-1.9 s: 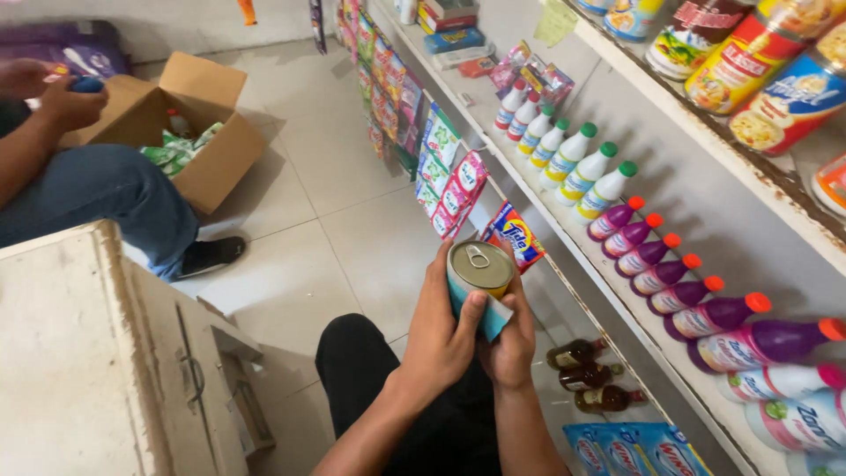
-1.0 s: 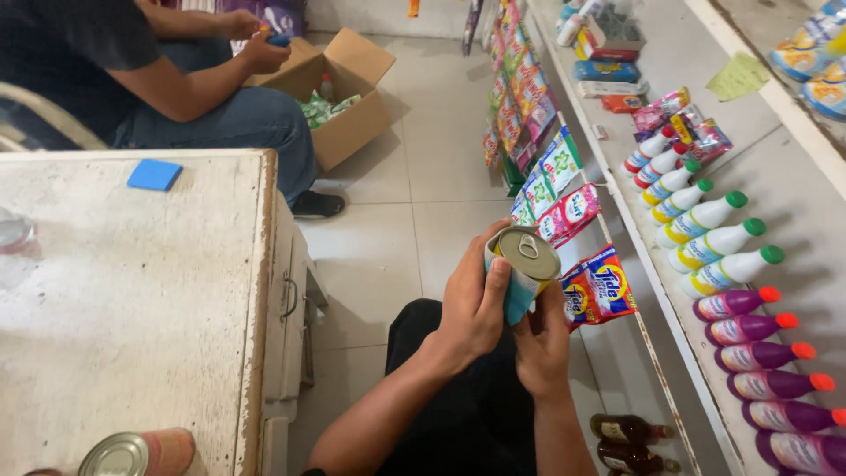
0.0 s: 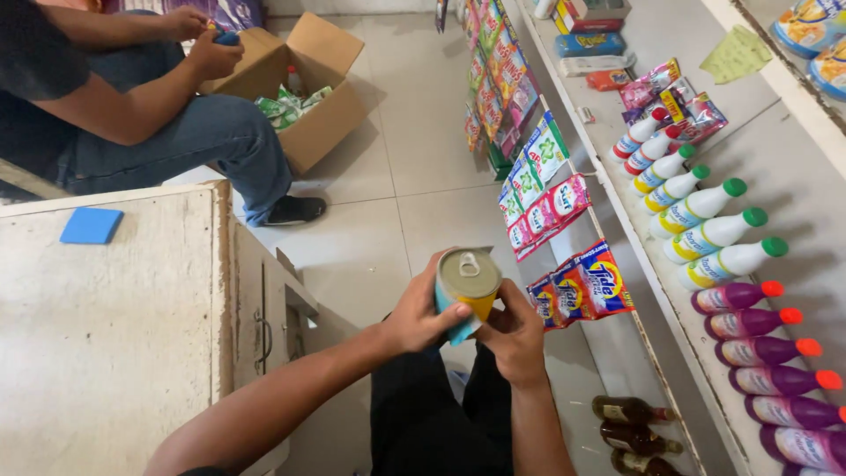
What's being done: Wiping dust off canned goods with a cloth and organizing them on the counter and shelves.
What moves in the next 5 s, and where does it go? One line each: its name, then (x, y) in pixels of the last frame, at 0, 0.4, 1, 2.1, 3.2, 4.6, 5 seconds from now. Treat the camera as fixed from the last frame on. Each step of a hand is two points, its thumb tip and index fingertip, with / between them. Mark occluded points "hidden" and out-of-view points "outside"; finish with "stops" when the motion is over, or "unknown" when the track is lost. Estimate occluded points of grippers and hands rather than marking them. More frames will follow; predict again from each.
yellow pull-tab can: (467, 287) (463, 279) (483, 290) (465, 317) (497, 316) (522, 291) (519, 300)
blue and grey cloth: (452, 308) (446, 294) (455, 289) (450, 295) (502, 291) (487, 287) (488, 282)
left hand: (473, 307)/(467, 241) (465, 292)/(447, 239) (469, 325)/(449, 249) (441, 267)/(467, 244) (482, 314)/(512, 291) (474, 281)/(504, 251) (484, 306)/(492, 250)
right hand: (460, 328)/(480, 283) (458, 319)/(475, 281) (478, 327)/(499, 279) (473, 327)/(463, 292) (470, 344)/(492, 284) (493, 322)/(538, 265) (485, 337)/(537, 268)

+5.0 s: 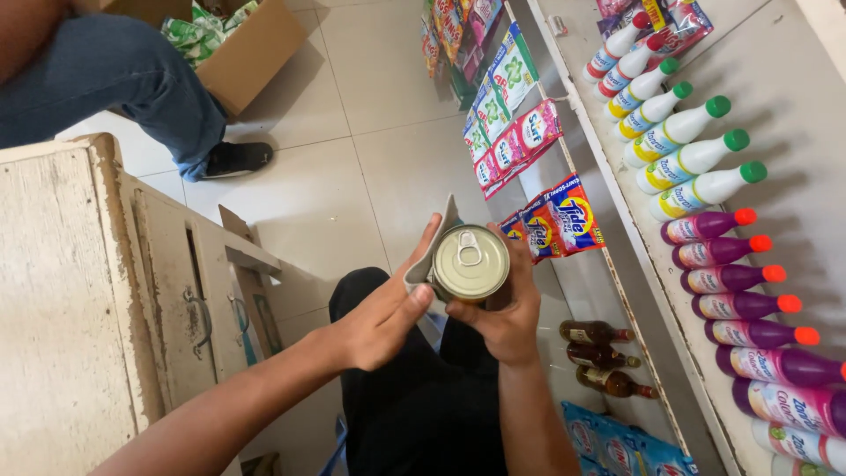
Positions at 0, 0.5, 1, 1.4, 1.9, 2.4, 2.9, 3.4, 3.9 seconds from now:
yellow pull-tab can: (469, 267) (455, 266) (451, 281) (458, 268) (490, 260) (486, 267) (469, 278) (467, 264) (472, 260)
blue and grey cloth: (428, 254) (422, 251) (423, 252) (419, 268) (460, 246) (454, 268) (438, 286) (435, 270) (438, 263)
left hand: (423, 286)/(433, 212) (424, 295)/(424, 206) (406, 274)/(441, 216) (407, 280)/(438, 213) (430, 282)/(459, 246) (456, 302)/(454, 239) (447, 301)/(446, 232) (442, 280)/(444, 223) (441, 292)/(440, 215)
right hand: (432, 312)/(489, 228) (416, 313)/(471, 230) (419, 331)/(462, 242) (422, 314)/(473, 239) (468, 290)/(503, 242) (465, 304)/(496, 246) (473, 316)/(478, 259) (464, 301)/(486, 240) (464, 297)/(491, 240)

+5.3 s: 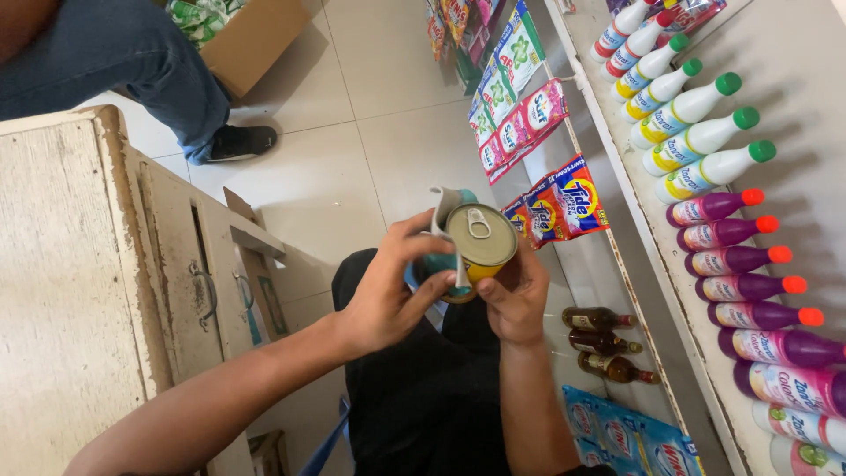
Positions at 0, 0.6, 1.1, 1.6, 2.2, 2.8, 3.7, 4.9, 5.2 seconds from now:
yellow pull-tab can: (475, 249) (481, 248) (485, 252) (480, 250) (483, 254) (483, 253) (483, 252) (467, 256) (459, 261)
blue and grey cloth: (444, 242) (453, 255) (452, 260) (445, 255) (446, 256) (445, 257) (446, 255) (438, 251) (432, 228)
left hand: (455, 276)/(453, 241) (468, 287)/(453, 210) (467, 289)/(457, 200) (470, 291)/(460, 204) (469, 294)/(462, 208) (472, 295)/(463, 206) (472, 298)/(460, 203) (458, 274)/(453, 192) (437, 244)/(459, 215)
right hand: (477, 283)/(497, 224) (480, 292)/(506, 230) (482, 301)/(507, 229) (471, 296)/(496, 229) (470, 301)/(501, 232) (474, 300)/(507, 230) (469, 299)/(507, 228) (459, 294)/(482, 235) (454, 290)/(474, 242)

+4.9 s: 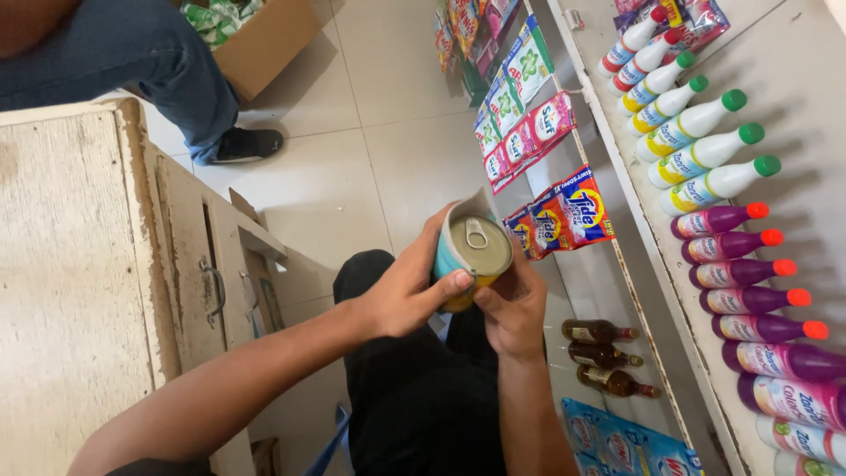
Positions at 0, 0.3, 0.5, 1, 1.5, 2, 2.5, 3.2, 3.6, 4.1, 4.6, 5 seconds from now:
yellow pull-tab can: (475, 259) (467, 263) (477, 264) (490, 270) (472, 270) (473, 274) (480, 267) (513, 262) (510, 274) (513, 278) (506, 275) (503, 272)
blue and grey cloth: (449, 251) (444, 229) (453, 237) (475, 252) (456, 252) (451, 245) (459, 248) (503, 269) (500, 277) (500, 290) (490, 289) (487, 287)
left hand: (469, 273)/(465, 195) (449, 244)/(469, 218) (459, 242)/(479, 255) (487, 265)/(486, 204) (451, 234)/(476, 214) (437, 218)/(472, 236) (445, 227)/(466, 249) (495, 277)/(502, 220) (492, 289)/(495, 223) (499, 308)/(499, 234) (499, 309)/(490, 227) (496, 306)/(489, 224)
right hand: (466, 295)/(490, 239) (462, 291)/(482, 246) (468, 293)/(491, 251) (491, 295)/(511, 248) (460, 295)/(486, 255) (471, 303)/(493, 255) (456, 300)/(487, 255) (497, 292)/(527, 254) (499, 307)/(525, 262) (501, 311)/(527, 262) (496, 307)/(520, 258) (492, 307)/(518, 257)

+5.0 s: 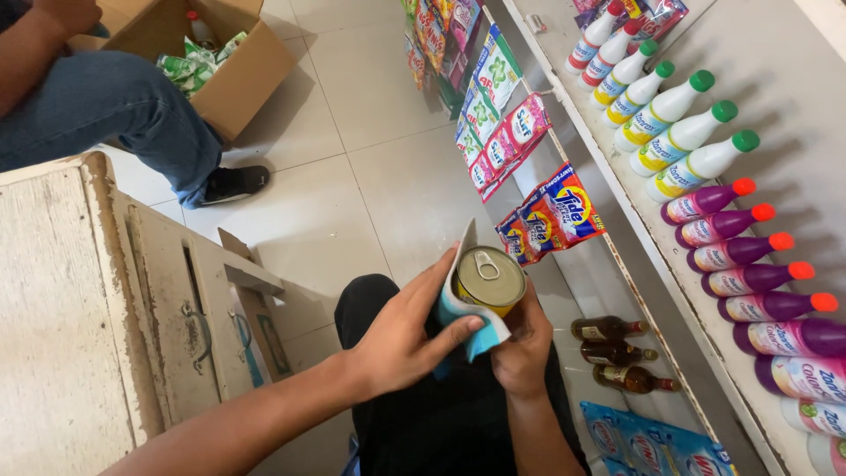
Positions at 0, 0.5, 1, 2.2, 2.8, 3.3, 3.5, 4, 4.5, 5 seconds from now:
blue and grey cloth: (464, 311) (465, 311) (475, 324) (457, 292) (453, 298) (458, 289) (458, 283) (463, 313) (466, 297) (466, 300)
left hand: (475, 329)/(458, 245) (476, 330)/(460, 250) (481, 340)/(468, 257) (461, 308)/(460, 246) (450, 295)/(463, 248) (457, 302)/(464, 250) (458, 304)/(469, 252) (457, 302)/(470, 248) stops
right hand: (478, 327)/(499, 272) (481, 326)/(496, 277) (496, 338)/(498, 288) (483, 323)/(499, 271) (483, 328)/(496, 275) (483, 317)/(506, 270) (468, 326)/(502, 276) (503, 337)/(504, 277) (506, 315)/(515, 272) (490, 319)/(506, 272)

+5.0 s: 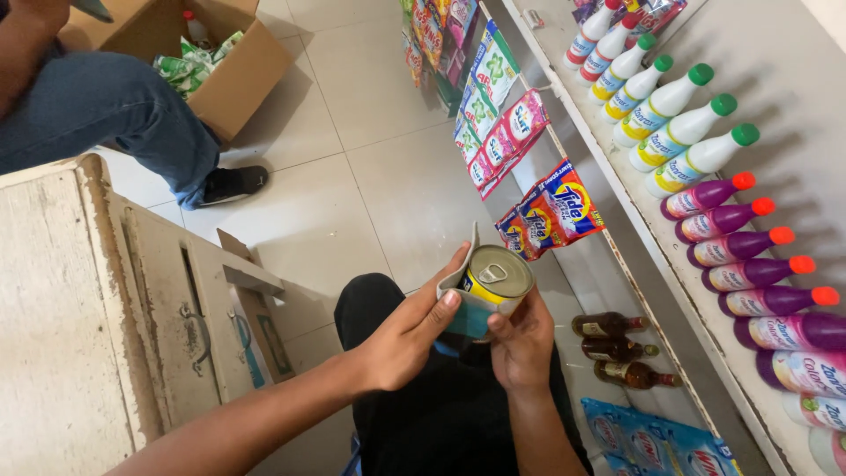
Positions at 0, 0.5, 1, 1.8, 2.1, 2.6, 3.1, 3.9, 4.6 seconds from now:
right hand: (489, 320)/(505, 271) (509, 315)/(512, 269) (493, 324)/(506, 272) (505, 315)/(511, 269) (509, 308)/(514, 265) (500, 315)/(512, 268) (503, 315)/(512, 268) (503, 316)/(509, 269) (505, 309)/(513, 267)

